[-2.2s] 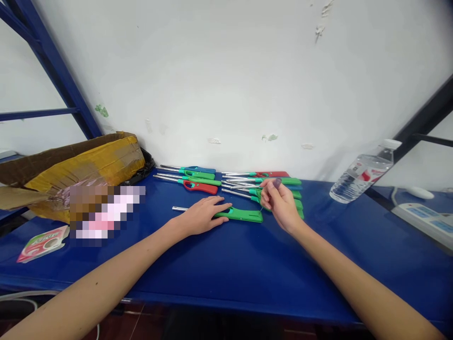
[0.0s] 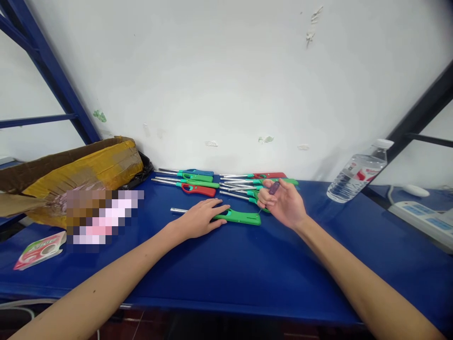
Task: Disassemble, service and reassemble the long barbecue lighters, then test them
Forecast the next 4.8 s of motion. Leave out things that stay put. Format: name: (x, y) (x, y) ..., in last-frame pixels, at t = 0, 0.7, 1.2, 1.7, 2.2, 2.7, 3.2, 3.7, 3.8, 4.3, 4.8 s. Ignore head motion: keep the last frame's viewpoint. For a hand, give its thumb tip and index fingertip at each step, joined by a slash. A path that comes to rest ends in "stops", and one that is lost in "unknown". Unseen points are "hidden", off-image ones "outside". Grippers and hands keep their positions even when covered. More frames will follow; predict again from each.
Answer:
small screwdriver with dark red grip: (273, 189) (274, 192) (274, 187) (278, 187) (277, 191) (278, 188) (274, 186) (259, 181) (257, 180) (264, 181) (264, 183)
right hand: (278, 177)/(270, 188) (275, 179)/(270, 188) (279, 174)/(275, 187) (280, 173)/(276, 185) (283, 172)/(284, 193) (285, 168)/(278, 191) (280, 172)/(276, 184) (264, 165)/(258, 178) (259, 166)/(257, 179) (269, 164)/(264, 182) (267, 167)/(264, 181)

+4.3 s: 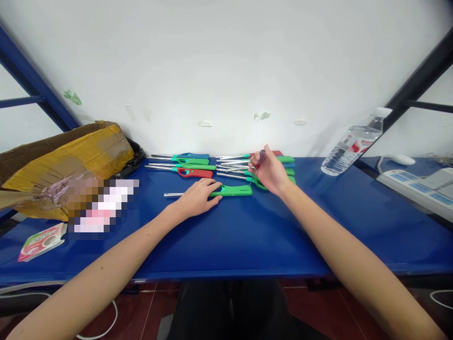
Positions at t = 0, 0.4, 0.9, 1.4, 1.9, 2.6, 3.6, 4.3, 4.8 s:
small screwdriver with dark red grip: (260, 158) (260, 160) (263, 160) (260, 161) (257, 161) (262, 161) (263, 179) stops
right hand: (266, 139)/(261, 159) (264, 143)/(261, 158) (268, 142)/(261, 157) (261, 146)/(256, 156) (259, 145)/(258, 160) (266, 140)/(258, 161) (250, 183)/(249, 185) (251, 184)/(251, 186) (250, 182)/(248, 182)

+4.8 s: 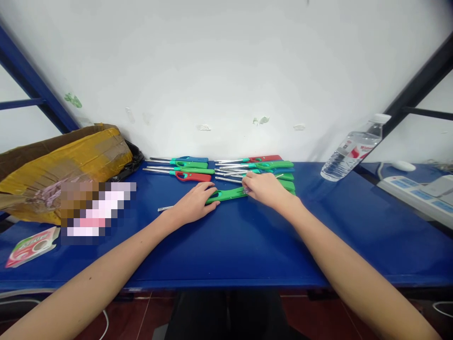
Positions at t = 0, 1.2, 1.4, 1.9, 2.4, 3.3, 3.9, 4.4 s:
small screwdriver with dark red grip: (263, 182) (236, 196) (242, 190) (248, 187) (281, 160) (311, 170) (313, 183) (320, 190)
left hand: (219, 202)/(219, 193) (221, 194)/(225, 193) (208, 184)/(209, 186) (165, 178)/(165, 178) (161, 180)/(157, 181) (217, 200)/(219, 194) (217, 202)/(219, 195) (217, 204)/(218, 195)
right hand: (249, 187)/(247, 187) (231, 195)/(227, 195) (234, 187)/(230, 184) (243, 182)/(239, 184) (268, 154)/(265, 157) (307, 160)/(302, 166) (296, 179)/(293, 177) (295, 180)/(295, 180)

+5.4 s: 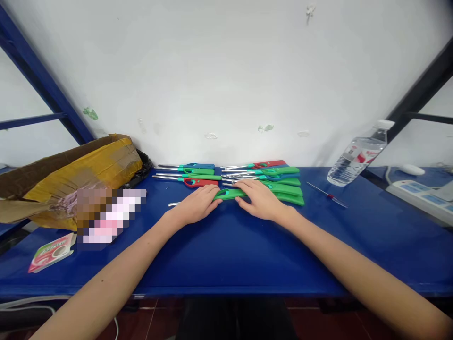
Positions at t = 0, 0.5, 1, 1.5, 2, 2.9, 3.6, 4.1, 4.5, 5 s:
green long barbecue lighter: (226, 194) (229, 203) (226, 203) (224, 205) (224, 202) (228, 202) (234, 205) (233, 204) (243, 201) (236, 206)
left hand: (222, 202)/(223, 194) (223, 210)/(225, 203) (223, 210)/(226, 199) (226, 212)/(226, 203) (226, 211)/(225, 200) (219, 210)/(218, 194) (227, 208)/(227, 206) (230, 209)/(229, 207) (220, 202)/(219, 200) (224, 207)/(226, 206)
right hand: (238, 200)/(233, 190) (241, 208)/(234, 199) (242, 207)/(235, 200) (241, 210)/(235, 204) (243, 205)/(233, 199) (249, 205)/(243, 199) (239, 213)/(232, 200) (240, 209)/(234, 206) (246, 205)/(241, 203) (244, 211)/(235, 203)

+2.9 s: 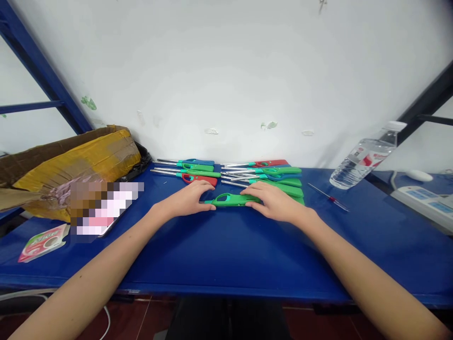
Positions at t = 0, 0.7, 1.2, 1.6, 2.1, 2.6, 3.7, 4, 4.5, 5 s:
green long barbecue lighter: (226, 199) (231, 202) (230, 202) (241, 198) (234, 203) stops
green lighter casing half: hidden hidden hidden hidden hidden hidden (233, 195) (233, 195) (237, 184) (237, 191)
left hand: (216, 207)/(216, 191) (224, 206)/(225, 204) (227, 207)/(226, 204) (217, 199)/(216, 197) (222, 205)/(224, 203) (224, 210)/(228, 199) (224, 207)/(221, 198) (223, 205)/(221, 197) (219, 206)/(218, 197) (218, 200)/(218, 201)
right hand: (247, 204)/(241, 197) (236, 211)/(230, 198) (237, 207)/(232, 203) (244, 203)/(239, 201) (241, 209)/(233, 200) (244, 209)/(237, 199) (244, 200)/(237, 195) (245, 199)/(240, 194) (249, 189)/(246, 186) (248, 191)/(248, 194)

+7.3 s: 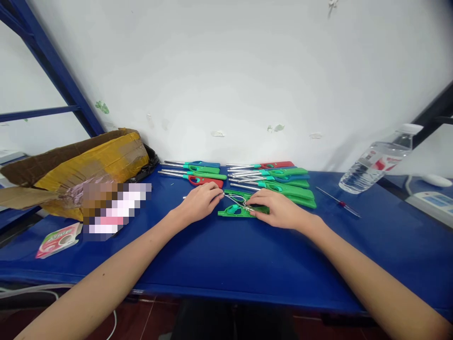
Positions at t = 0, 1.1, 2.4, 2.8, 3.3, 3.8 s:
green lighter casing half: (239, 213) (239, 213) (239, 213) (239, 213) (242, 218) (252, 192)
left hand: (222, 196)/(223, 197) (223, 197)/(224, 194) (239, 197)/(239, 200) (232, 194)/(231, 195) (226, 202)/(227, 205) (228, 200)/(231, 196)
right hand: (251, 212)/(244, 208) (253, 203)/(244, 199) (244, 205)/(245, 205) (247, 207)/(244, 204) (244, 226)/(246, 217) (256, 201)/(254, 192)

